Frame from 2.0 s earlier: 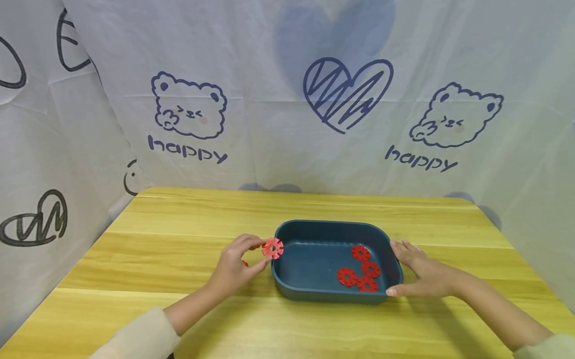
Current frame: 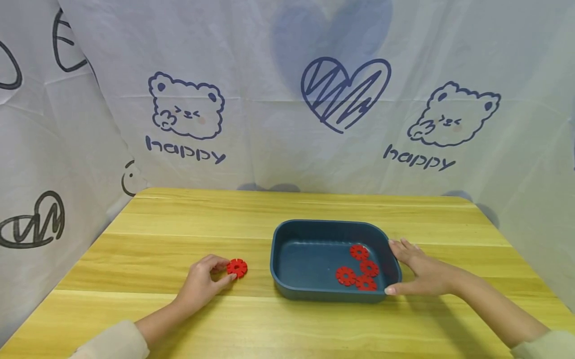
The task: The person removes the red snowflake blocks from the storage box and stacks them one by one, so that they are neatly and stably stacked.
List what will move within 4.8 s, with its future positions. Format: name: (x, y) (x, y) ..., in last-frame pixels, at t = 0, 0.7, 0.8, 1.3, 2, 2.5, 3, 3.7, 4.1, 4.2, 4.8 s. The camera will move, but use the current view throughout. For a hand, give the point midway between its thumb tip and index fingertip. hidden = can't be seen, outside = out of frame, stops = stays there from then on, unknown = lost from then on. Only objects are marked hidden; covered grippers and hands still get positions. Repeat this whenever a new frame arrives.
left hand: (234, 266) (234, 267) (235, 267) (235, 267) (235, 268) (232, 254) (245, 222) (292, 231) (313, 240) (320, 240) (343, 239)

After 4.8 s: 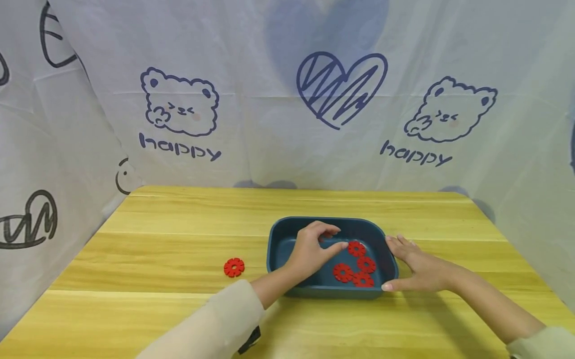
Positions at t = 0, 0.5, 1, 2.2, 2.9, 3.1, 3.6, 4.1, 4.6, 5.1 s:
red snowflake block: (342, 272) (342, 272) (344, 272) (342, 267) (338, 266) (335, 265) (334, 253) (330, 246) (321, 248) (298, 241)
left hand: (339, 236) (345, 247) (338, 268) (332, 268) (326, 264) (324, 262) (325, 249) (321, 244) (312, 246) (290, 242)

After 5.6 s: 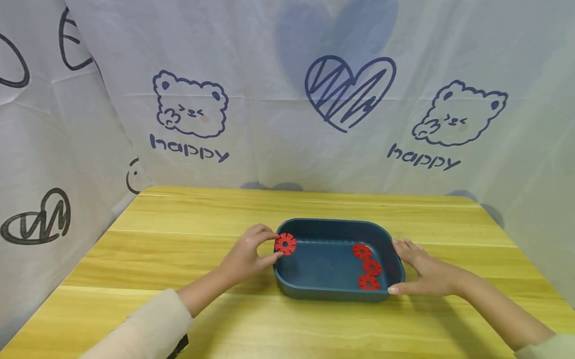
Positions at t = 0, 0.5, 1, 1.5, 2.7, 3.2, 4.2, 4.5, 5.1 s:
red snowflake block: (286, 244) (265, 246) (250, 253) (241, 263) stops
left hand: (279, 244) (259, 247) (245, 253) (237, 262) (239, 265) (239, 265) (251, 240) (266, 237) (300, 234)

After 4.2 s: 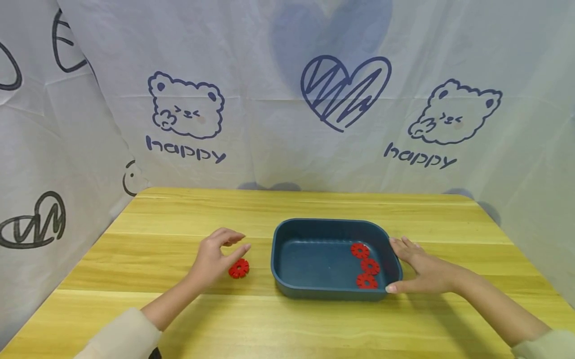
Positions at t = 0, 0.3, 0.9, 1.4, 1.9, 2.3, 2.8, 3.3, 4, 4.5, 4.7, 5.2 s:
red snowflake block: (367, 282) (367, 282) (367, 282) (367, 282) (367, 282) (367, 282) (367, 282) (369, 282) (372, 283) (363, 276) (356, 272) (348, 264)
left hand: (248, 240) (263, 238) (297, 234) (331, 239) (358, 251) (364, 265) (356, 275) (356, 276) (357, 277) (351, 269) (346, 265) (338, 257)

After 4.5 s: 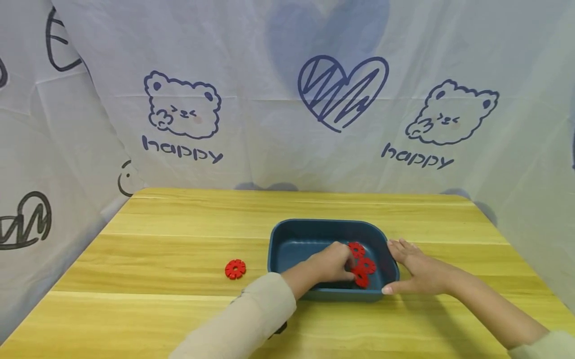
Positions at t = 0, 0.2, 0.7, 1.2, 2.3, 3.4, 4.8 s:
red snowflake block: (360, 277) (353, 273) (345, 265) (338, 255) (304, 250) (256, 252) (235, 266)
left hand: (348, 270) (343, 266) (335, 257) (328, 252) (293, 251) (249, 254) (229, 267)

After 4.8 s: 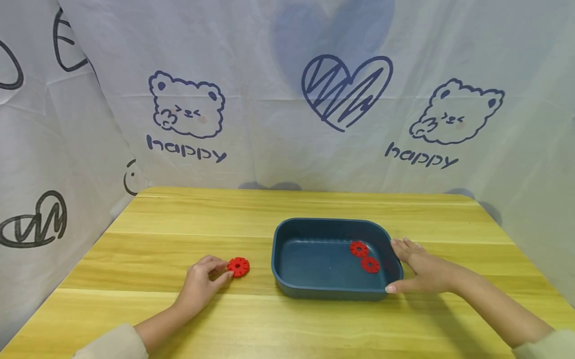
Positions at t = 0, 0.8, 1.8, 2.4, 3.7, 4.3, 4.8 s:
left hand: (232, 266) (233, 265) (233, 264) (245, 233) (327, 235) (357, 239) (370, 236)

